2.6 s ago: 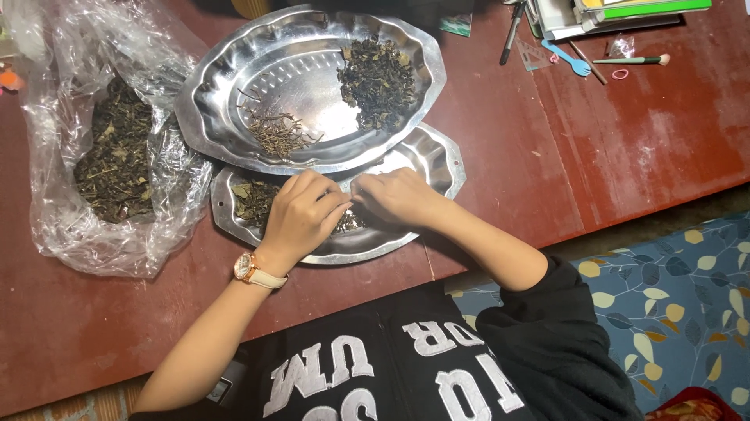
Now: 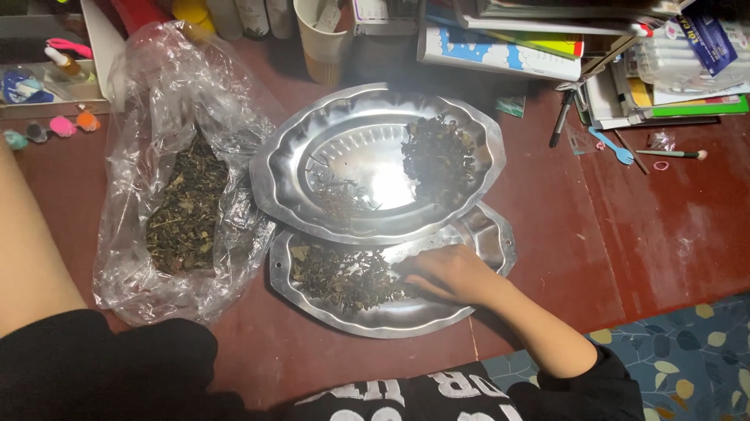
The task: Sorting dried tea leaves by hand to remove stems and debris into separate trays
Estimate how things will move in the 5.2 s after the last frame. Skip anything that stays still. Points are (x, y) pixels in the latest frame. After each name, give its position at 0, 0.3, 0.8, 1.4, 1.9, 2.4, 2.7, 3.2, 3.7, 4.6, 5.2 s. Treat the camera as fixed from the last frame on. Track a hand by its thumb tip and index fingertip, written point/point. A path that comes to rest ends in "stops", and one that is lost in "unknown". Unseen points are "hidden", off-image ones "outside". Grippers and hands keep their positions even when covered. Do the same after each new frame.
pinch of dried tea leaves: hidden hidden hidden hidden hidden hidden hidden (459, 264) (470, 266) (475, 188) (480, 163)
right hand: (405, 278)/(412, 273) (417, 269)/(437, 284) (484, 261)/(486, 252) (453, 291)/(451, 267) (458, 278)/(456, 273) (445, 299)/(445, 290) (444, 291)/(441, 286) (456, 266)/(456, 259) (469, 273)/(463, 263) (484, 197)/(471, 182) (482, 169)/(483, 157)

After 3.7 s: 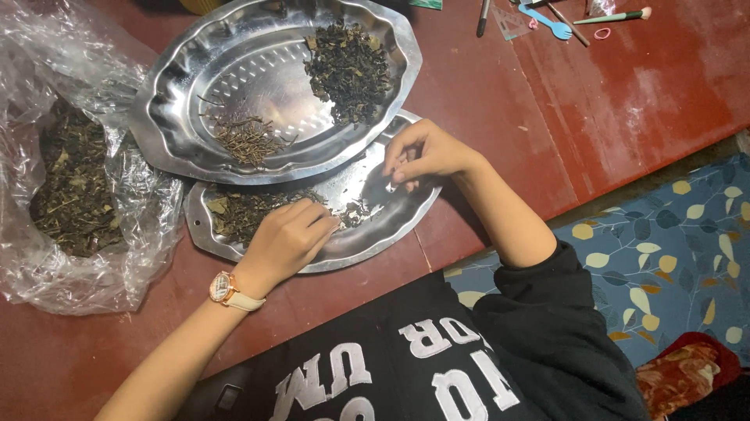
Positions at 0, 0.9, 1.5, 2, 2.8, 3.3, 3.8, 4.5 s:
pinch of dried tea leaves: (391, 175) (364, 83) (374, 58) hidden hidden hidden hidden hidden
right hand: (391, 182)/(385, 174) (377, 92)/(359, 77) (378, 65)/(375, 51) (314, 126)/(307, 117) (386, 193)/(380, 174) (365, 197)/(359, 179) (367, 205)/(361, 196) (379, 186)/(375, 175)

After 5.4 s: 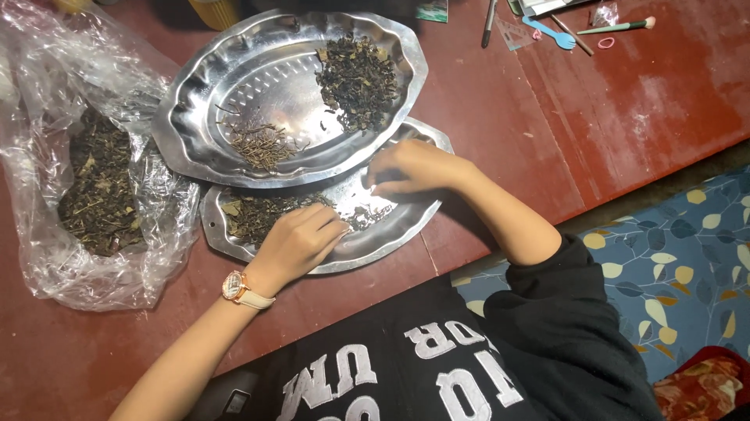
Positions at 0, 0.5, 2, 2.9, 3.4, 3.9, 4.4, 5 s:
pinch of dried tea leaves: hidden hidden (381, 175) (363, 71) hidden hidden hidden hidden
left hand: (342, 232)/(336, 234) (342, 231)/(335, 235) (342, 233)/(335, 237) (340, 223)/(327, 238) (344, 225)/(332, 236) (327, 206)/(328, 211) (324, 199)/(330, 213) (328, 199)/(341, 199)
right hand: (369, 197)/(365, 182) (373, 184)/(373, 175) (392, 200)/(382, 183) (375, 78)/(364, 74) (341, 131)/(343, 131) (385, 97)/(362, 98) (343, 207)/(333, 193) (347, 160)/(347, 159)

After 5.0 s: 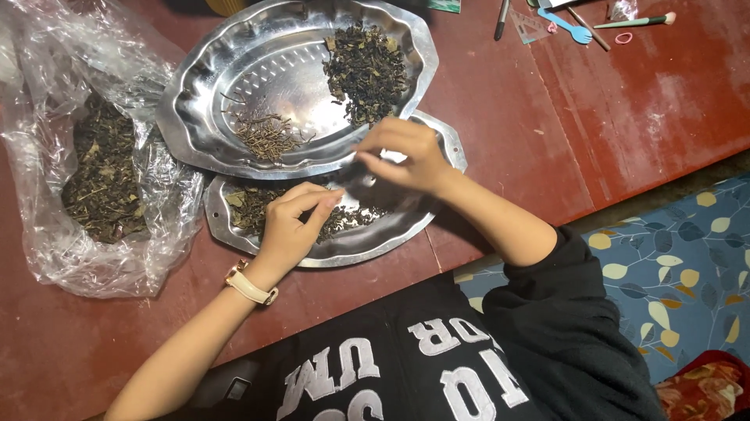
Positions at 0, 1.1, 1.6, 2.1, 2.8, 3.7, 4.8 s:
small heap of dried tea leaves: hidden hidden (307, 216) (367, 205) stops
left hand: (333, 193)/(346, 193) (326, 221)/(304, 236) (332, 242)/(309, 254) stops
right hand: (354, 154)/(353, 153) (339, 227)/(328, 221) (338, 226)/(314, 225) (378, 195)/(365, 187) (365, 197)/(365, 190) (376, 180)/(370, 172) (364, 200)/(358, 192)

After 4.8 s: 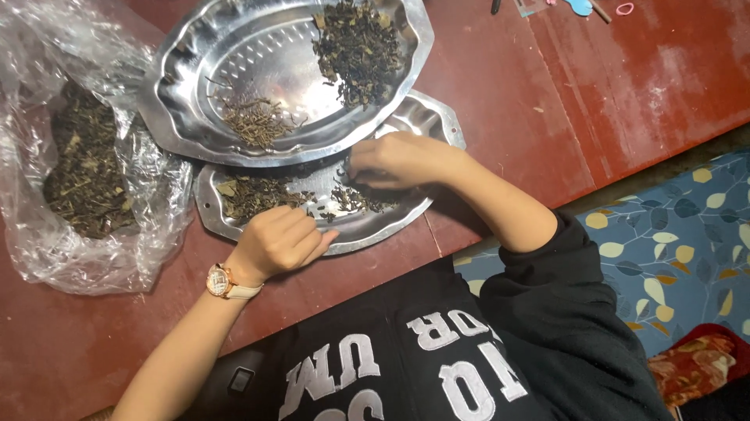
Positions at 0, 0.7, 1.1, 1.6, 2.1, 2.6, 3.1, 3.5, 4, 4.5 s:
right hand: (362, 184)/(355, 177) (365, 174)/(361, 167) (374, 184)/(363, 182) (374, 94)/(376, 86) (375, 184)/(365, 176) (388, 172)/(377, 161) (390, 179)/(375, 163) (383, 174)/(366, 160) (370, 178)/(367, 178) (373, 159)/(370, 156)

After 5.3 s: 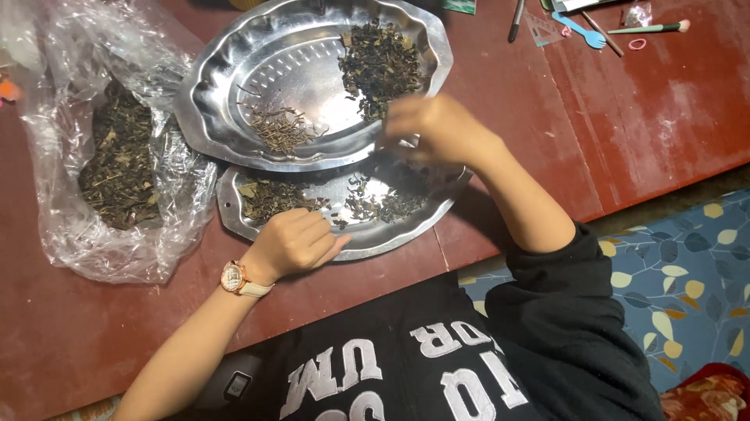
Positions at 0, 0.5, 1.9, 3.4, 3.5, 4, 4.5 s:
left hand: (345, 234)/(319, 246) (345, 233)/(317, 247) (345, 230)/(317, 244) (268, 139)/(282, 133) (307, 177)/(320, 176) (358, 218)/(363, 212) (360, 213)/(370, 209)
right hand: (391, 149)/(389, 144) (384, 172)/(381, 167) (390, 183)/(379, 171) (373, 183)/(369, 178) (377, 183)/(376, 181) (396, 211)/(381, 193) (388, 193)/(381, 189)

